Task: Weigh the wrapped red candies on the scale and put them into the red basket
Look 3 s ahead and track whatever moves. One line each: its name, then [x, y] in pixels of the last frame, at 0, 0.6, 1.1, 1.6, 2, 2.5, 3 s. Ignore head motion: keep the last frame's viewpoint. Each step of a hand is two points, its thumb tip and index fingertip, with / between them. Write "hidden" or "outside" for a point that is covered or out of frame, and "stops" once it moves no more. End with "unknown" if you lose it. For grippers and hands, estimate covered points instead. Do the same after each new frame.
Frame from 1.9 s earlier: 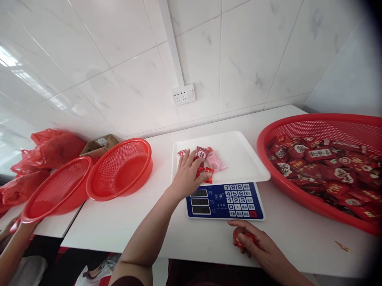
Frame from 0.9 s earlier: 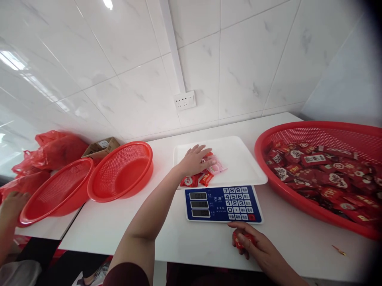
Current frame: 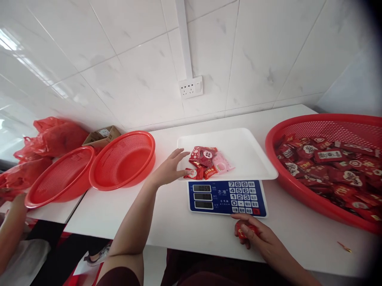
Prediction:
red plastic basket: [122, 160] [122, 160] [129, 166] [127, 169] stops
red candy with round white logo: [192, 173] [192, 173] [192, 173] [188, 171] [184, 168] [126, 182] [126, 182]
dark red candy with white emblem: [207, 155] [207, 155] [207, 155] [207, 155] [207, 155] [206, 155] [192, 146]
left hand: [190, 171]/[190, 153] [154, 156]/[144, 148] [162, 173]/[155, 164] [210, 174]/[202, 166] [180, 167]/[185, 162] [201, 158]/[197, 153] [185, 154]/[186, 148]

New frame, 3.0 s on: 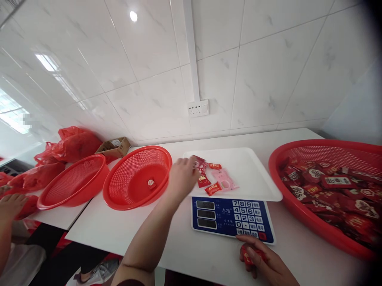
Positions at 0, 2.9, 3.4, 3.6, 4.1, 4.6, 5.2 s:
small orange-red candy: [251, 254] hidden hidden hidden [251, 257] [232, 188] [215, 176]
pink wrapped candy: [224, 180] [229, 185] [217, 173] [215, 170] [163, 168] [160, 180] [160, 180]
dark red candy with white emblem: [198, 161] [151, 176] stops
left hand: [190, 169]/[192, 163] [217, 185]/[236, 184] [213, 173]/[216, 172] [208, 172]/[214, 170] [163, 166]/[164, 159] [231, 275]/[231, 275] [240, 275]/[246, 269]

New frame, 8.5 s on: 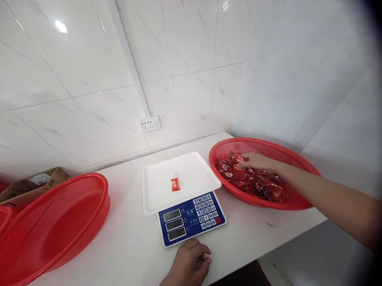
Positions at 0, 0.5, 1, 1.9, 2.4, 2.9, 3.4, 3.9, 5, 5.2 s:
red candy packet with lettering: hidden hidden [192, 164] [162, 195] stops
small red and white candy: hidden hidden [202, 176] [177, 194] stops
red candy with white label: hidden hidden [208, 178] [188, 181] [186, 180] [184, 187] stops
left hand: [206, 260]/[211, 256] [205, 259]/[211, 256] [207, 263]/[212, 257] [209, 268]/[212, 257] [210, 268]/[212, 258] [210, 267]/[212, 258] [209, 267]/[212, 258] [207, 261]/[212, 257] [206, 256]/[210, 255] [206, 256]/[211, 255]

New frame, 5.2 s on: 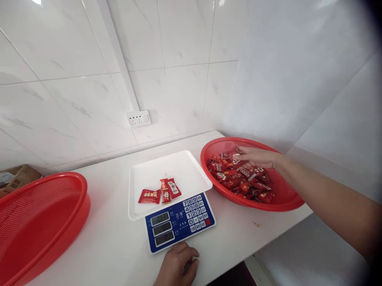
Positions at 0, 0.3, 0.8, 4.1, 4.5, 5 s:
dark red candy with white emblem: [237, 156] [205, 162] [150, 189] stops
square red candy packet: [241, 151] [200, 156] [163, 171] [159, 191] stops
left hand: [195, 261]/[200, 259] [196, 267]/[201, 261] [197, 270]/[201, 262] stops
right hand: [233, 157]/[228, 150] [200, 161]/[203, 159] [161, 177]/[166, 174] unknown

